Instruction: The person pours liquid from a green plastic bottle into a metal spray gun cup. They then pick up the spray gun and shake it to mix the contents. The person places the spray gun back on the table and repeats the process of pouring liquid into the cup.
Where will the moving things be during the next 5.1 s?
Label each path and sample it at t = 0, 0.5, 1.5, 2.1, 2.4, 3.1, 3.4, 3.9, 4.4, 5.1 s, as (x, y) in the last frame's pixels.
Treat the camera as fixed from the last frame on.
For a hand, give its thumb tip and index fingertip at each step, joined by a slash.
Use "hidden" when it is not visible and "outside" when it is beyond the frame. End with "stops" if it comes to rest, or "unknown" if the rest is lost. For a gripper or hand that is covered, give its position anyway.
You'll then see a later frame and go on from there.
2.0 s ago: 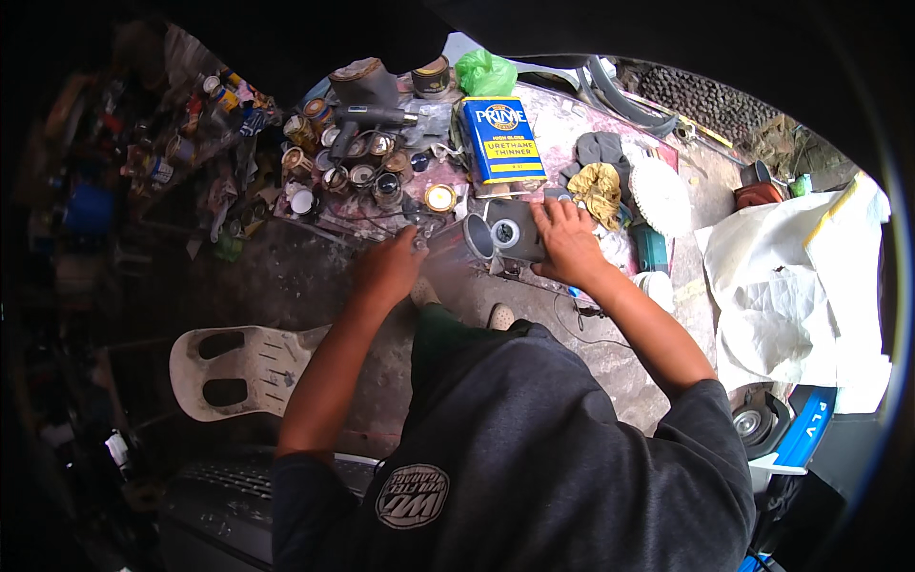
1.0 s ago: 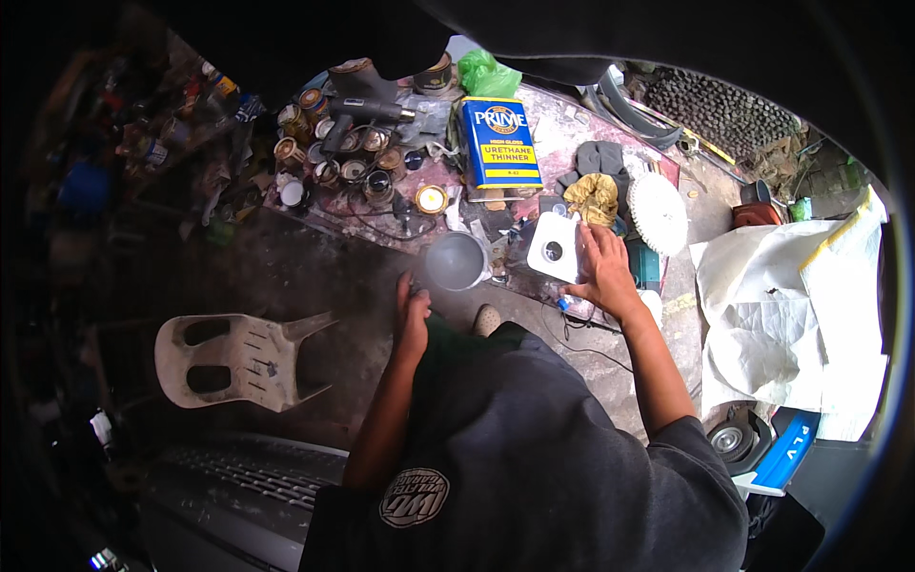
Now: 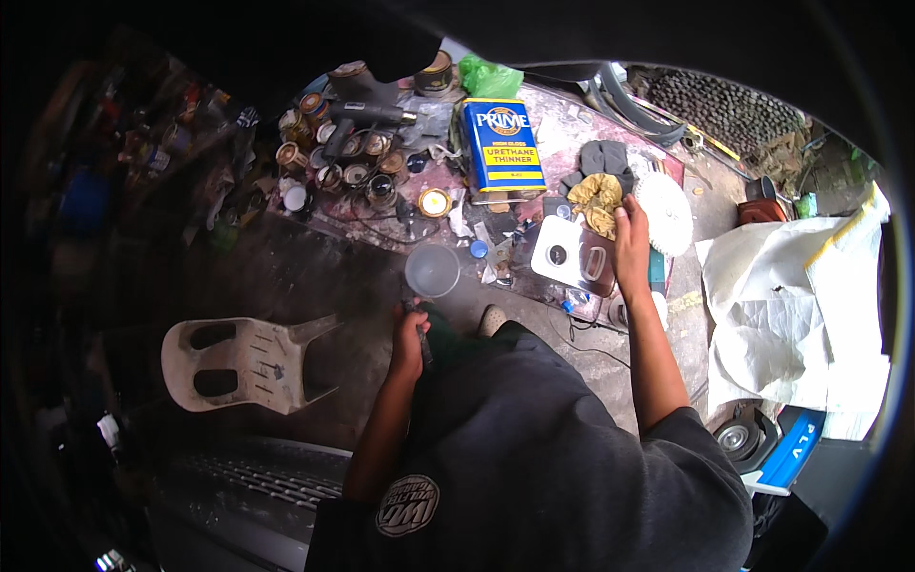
metal spray gun with cup: (429, 275) (434, 269) (380, 277) (262, 260) (243, 237) (244, 161) (255, 120) (274, 63) (279, 46) (276, 64)
left hand: (419, 313)/(414, 299) (425, 306)/(417, 293) (391, 311)/(386, 304) (271, 288)/(282, 288) (241, 329)/(245, 316) (202, 279)/(206, 272) (196, 261)/(199, 260) (195, 231)/(199, 233) (194, 214)/(199, 217) (215, 227)/(219, 231)
right hand: (621, 211)/(628, 197) (581, 228)/(594, 205) (537, 238)/(554, 194) (276, 304)/(267, 293) (258, 292)/(250, 271) (241, 206)/(238, 184) (244, 162)/(249, 142) (255, 97)/(270, 93) (260, 78)/(273, 82) (253, 87)/(272, 86)

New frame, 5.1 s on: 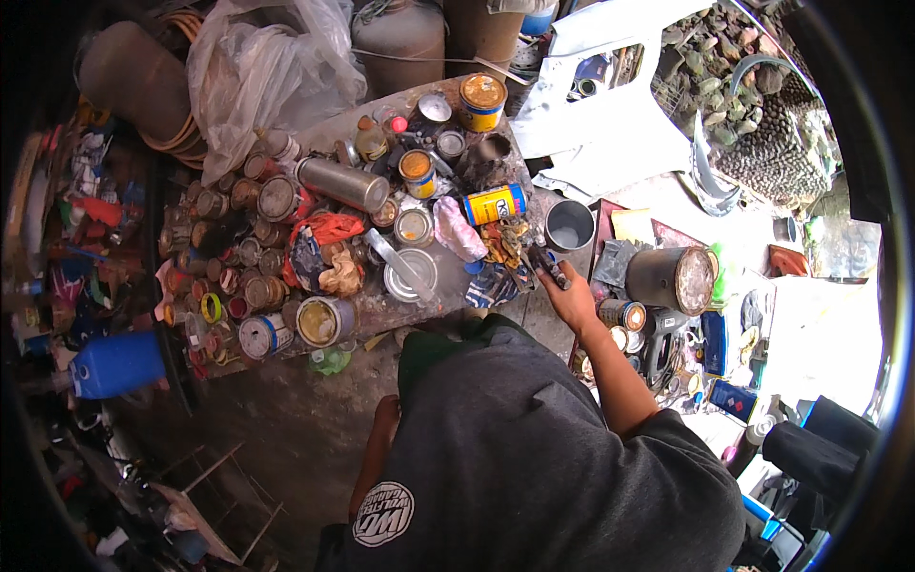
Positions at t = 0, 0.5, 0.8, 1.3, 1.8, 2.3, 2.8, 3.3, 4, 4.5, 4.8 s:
metal spray gun with cup: (565, 233) (561, 247) (564, 247) (559, 244) (556, 249) (565, 234) (571, 226) (561, 226) (512, 200) (501, 137) (500, 71)
left hand: (401, 399)/(406, 401) (396, 389)/(394, 392) (392, 389)/(395, 390) (398, 390)/(399, 397) (398, 387)/(398, 394) (395, 388)/(397, 394) (396, 389)/(397, 395) (393, 383)/(395, 388) (400, 384)/(400, 389) (404, 361)/(403, 366) (401, 347)/(400, 351)
right hand: (540, 273)/(551, 263) (535, 280)/(546, 267) (543, 277)/(553, 263) (539, 278)/(547, 265) (538, 283)/(549, 268) (543, 270)/(554, 260) (545, 269)/(555, 255) (531, 271)/(535, 243) (500, 262)/(503, 234) (489, 199)/(489, 169) (483, 141)/(485, 109)

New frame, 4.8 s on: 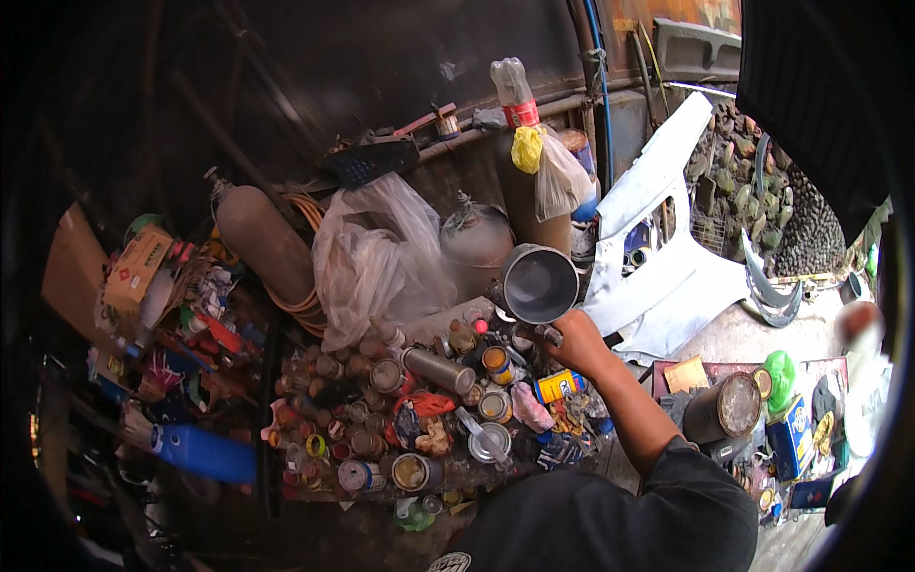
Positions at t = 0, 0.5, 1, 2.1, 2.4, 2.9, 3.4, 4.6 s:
metal spray gun with cup: (536, 289) (538, 294) (549, 327) (575, 290) (573, 282) (577, 282) (580, 279) (584, 290)
left hand: (479, 508)/(477, 512) (477, 513)/(476, 517) (478, 534)/(477, 537) (499, 549)/(497, 551) (502, 550)/(505, 553) (509, 551)/(509, 551) (507, 547)/(507, 544) (488, 553)/(494, 551)
right hand: (529, 341)/(529, 318) (532, 342)/(531, 319) (535, 379)/(546, 358) (572, 338)/(586, 341) (576, 331)/(588, 330) (577, 318)/(588, 321) (578, 317)/(589, 324) (577, 340)/(595, 339)

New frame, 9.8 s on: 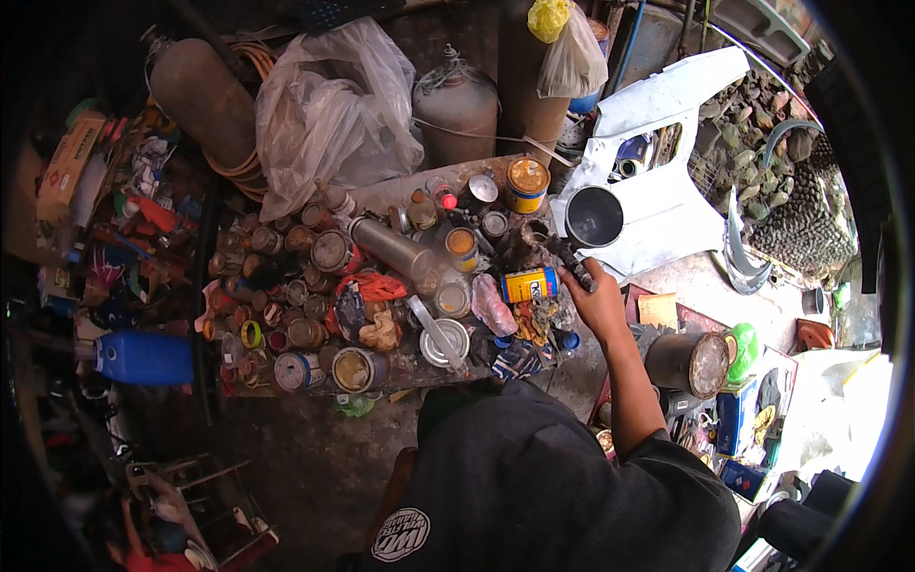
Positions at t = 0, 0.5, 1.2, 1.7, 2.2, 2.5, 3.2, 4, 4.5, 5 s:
metal spray gun with cup: (588, 225) (584, 225) (585, 224) (592, 225) (590, 225) (590, 226) (588, 228) (589, 227) (590, 227) (556, 182)
right hand: (562, 271)/(580, 272) (561, 270)/(580, 267) (561, 270)/(580, 268) (565, 274)/(584, 270) (566, 275)/(584, 271) (564, 275)/(584, 271) (563, 277)/(582, 271) (564, 278)/(583, 270) (565, 278)/(584, 269) (546, 220)/(562, 231)

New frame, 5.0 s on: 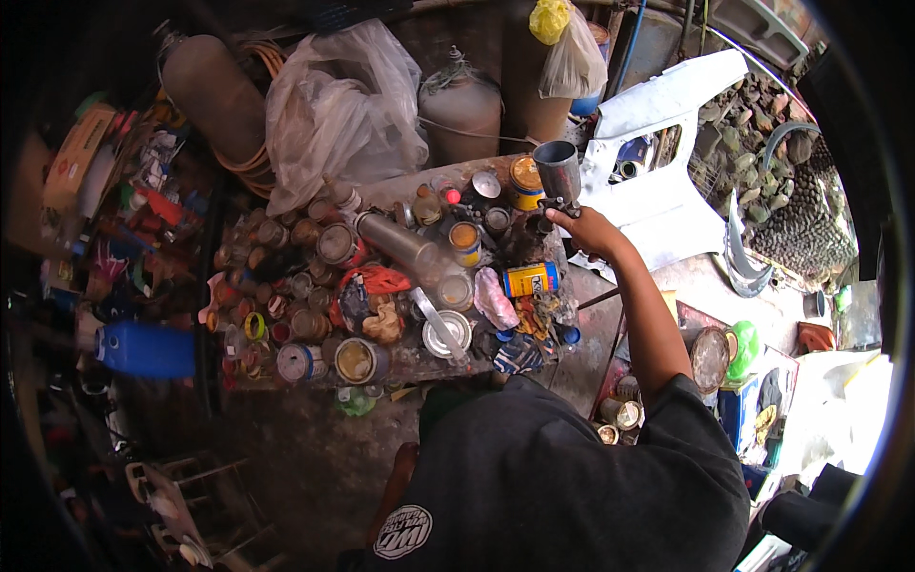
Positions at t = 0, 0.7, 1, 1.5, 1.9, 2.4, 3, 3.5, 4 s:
metal spray gun with cup: (558, 177) (557, 172) (561, 164) (578, 168) (566, 200) (569, 223) (566, 310) (521, 437) (628, 532)
left hand: (423, 447)/(422, 446) (426, 448)/(426, 447) (425, 447)/(425, 446) (424, 447)/(424, 444) (423, 444)/(422, 442) (413, 439)/(412, 437) (393, 413)/(394, 408) (477, 474)/(495, 423) (607, 540)/(604, 535)
right hand: (548, 214)/(563, 225) (547, 208)/(563, 218) (550, 202)/(568, 215) (560, 208)/(575, 220) (547, 241)/(570, 241) (549, 257)/(567, 248) (528, 344)/(547, 322) (473, 476)/(504, 455) (564, 563)/(592, 555)

